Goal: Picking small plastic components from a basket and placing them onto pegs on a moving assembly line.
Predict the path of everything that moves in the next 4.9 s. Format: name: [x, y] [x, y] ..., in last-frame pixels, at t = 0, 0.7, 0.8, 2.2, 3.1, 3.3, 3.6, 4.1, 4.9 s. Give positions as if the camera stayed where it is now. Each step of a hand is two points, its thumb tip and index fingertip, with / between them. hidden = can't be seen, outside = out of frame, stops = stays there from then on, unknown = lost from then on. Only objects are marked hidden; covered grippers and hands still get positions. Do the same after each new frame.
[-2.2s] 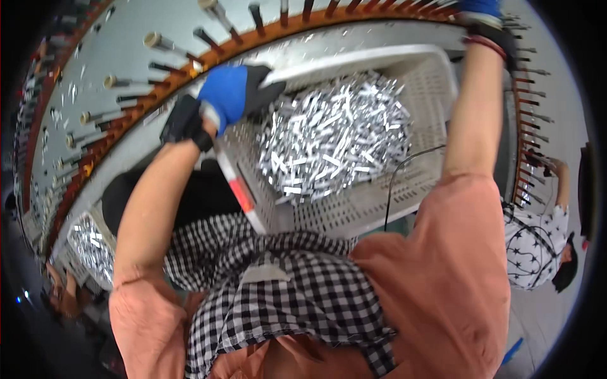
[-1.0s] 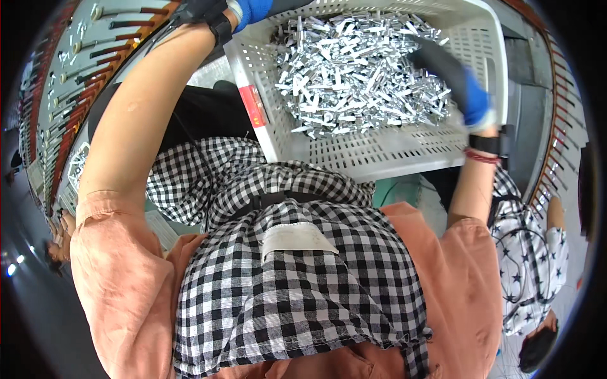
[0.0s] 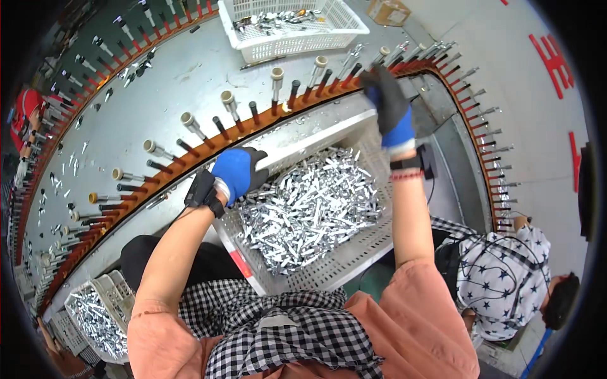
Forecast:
right hand: [379, 81]/[371, 66] [370, 86]/[349, 88] [374, 88]/[350, 94] [343, 35]/[326, 45] [366, 105]/[349, 109] [371, 139]/[358, 130] [413, 55]/[402, 48] [398, 88]/[385, 80] [351, 42]/[338, 54]

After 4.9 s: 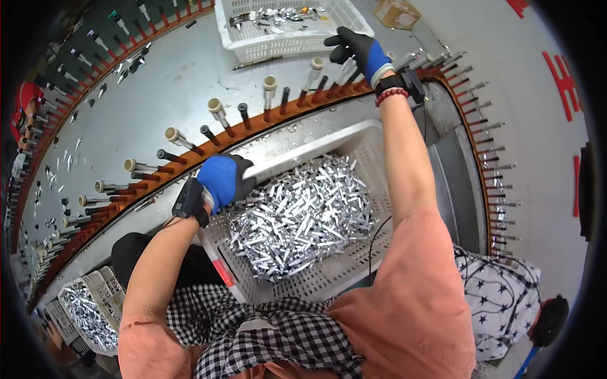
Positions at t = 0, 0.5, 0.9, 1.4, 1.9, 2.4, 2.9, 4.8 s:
large white plastic basket of silver components: [302, 216] [304, 216] [309, 224] [298, 223] [304, 241] [300, 225] [302, 223] [298, 226]
left hand: [253, 182]/[250, 165] [253, 176]/[247, 160] [252, 173]/[233, 157] [249, 124]/[256, 118] [269, 26]/[286, 37] [264, 102]/[279, 98] [286, 54]/[281, 77] [278, 47]/[281, 63]
right hand: [341, 30]/[328, 43] [354, 151]/[345, 153] [393, 224]/[393, 224] [382, 222]/[382, 219] [375, 240]/[373, 244] [377, 236]/[405, 239] [372, 243]/[382, 242] [375, 240]/[377, 241]

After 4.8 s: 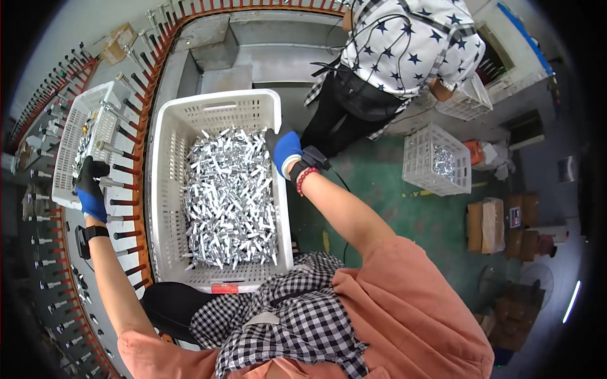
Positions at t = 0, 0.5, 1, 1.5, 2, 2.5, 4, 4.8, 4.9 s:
left hand: [88, 162]/[100, 163] [77, 146]/[82, 133] [149, 165]/[149, 186] [93, 131]/[96, 127] [102, 148]/[109, 145] [124, 188]/[126, 183] [157, 173]/[162, 175] [107, 136]/[120, 141] [109, 137]/[120, 143]
right hand: [267, 127]/[275, 124] [286, 127]/[289, 119] [276, 127]/[281, 123] [279, 129]/[283, 124] [281, 128]/[280, 127] [282, 125]/[283, 116] [278, 143]/[282, 141] [278, 131]/[282, 128] [279, 130]/[283, 126]

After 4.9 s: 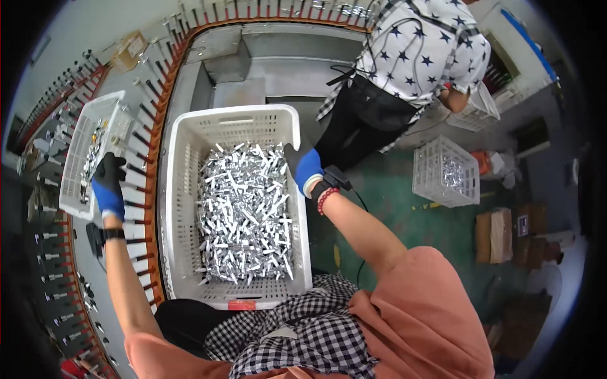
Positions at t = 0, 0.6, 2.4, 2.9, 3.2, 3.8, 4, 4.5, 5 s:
large white plastic basket of silver components: [241, 208] [238, 207] [243, 204] [238, 211] [233, 221] [238, 221] [240, 218] [230, 220] [231, 235]
left hand: [111, 153]/[123, 159] [92, 134]/[91, 127] [100, 167]/[101, 152] [126, 173]/[136, 181] [79, 163]/[85, 146] [99, 170]/[101, 162] [166, 174]/[181, 184] [149, 209]/[143, 202] [179, 219]/[176, 222]
right hand: [285, 145]/[290, 141] [281, 141]/[284, 138] [287, 152]/[282, 141] [283, 140]/[292, 133] [279, 134]/[280, 127] [283, 135]/[282, 126] [287, 135]/[288, 127] [276, 128]/[283, 124] [155, 152]/[150, 148]

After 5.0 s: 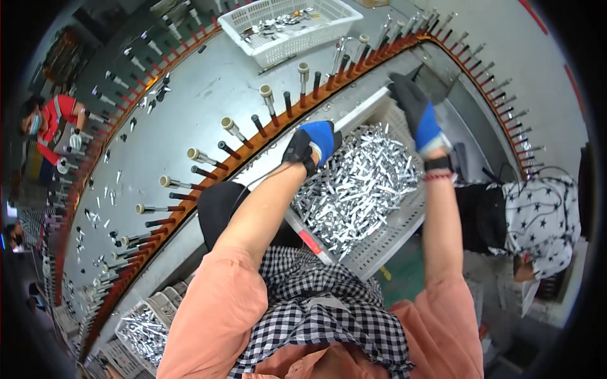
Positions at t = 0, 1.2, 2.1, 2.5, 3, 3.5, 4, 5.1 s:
large white plastic basket of silver components: [353, 188] [364, 177] [357, 177] [362, 184] [370, 189] [350, 190] [359, 187] [360, 185]
left hand: [341, 133]/[328, 133] [338, 139]/[327, 141] [344, 140]/[331, 141] [336, 137]/[323, 138] [335, 135]/[318, 129] [331, 134]/[314, 126] [337, 128]/[325, 122] [331, 40]/[331, 55]
right hand: [402, 86]/[393, 79] [378, 69]/[372, 75] [380, 23]/[373, 28] [394, 82]/[383, 86] [427, 151]/[421, 144] [422, 169]/[423, 167] [426, 175]/[427, 178] [423, 171]/[423, 174]

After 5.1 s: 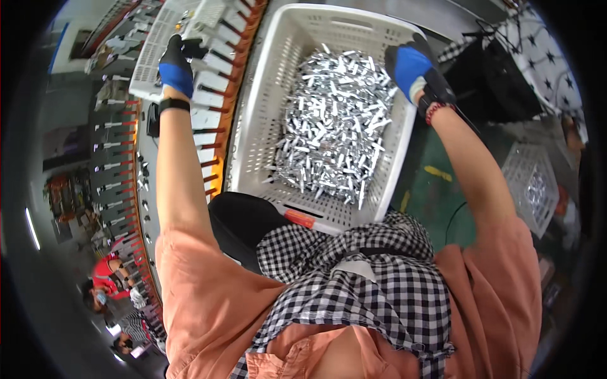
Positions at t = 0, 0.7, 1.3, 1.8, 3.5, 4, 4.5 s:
large white plastic basket of silver components: [330, 121] [325, 127] [334, 125] [325, 117] [337, 135] [326, 137] [341, 128]
left hand: [175, 39]/[194, 43] [178, 17]/[187, 8] [163, 52]/[181, 38] [161, 34]/[179, 28] [204, 1]/outside [291, 25]/[300, 21] [209, 9]/[218, 0]
right hand: [390, 58]/[393, 61] [401, 75]/[403, 77] [405, 75]/[408, 76] [385, 58]/[386, 57] [393, 61]/[398, 66] [384, 63]/[389, 69] [386, 65]/[391, 71]

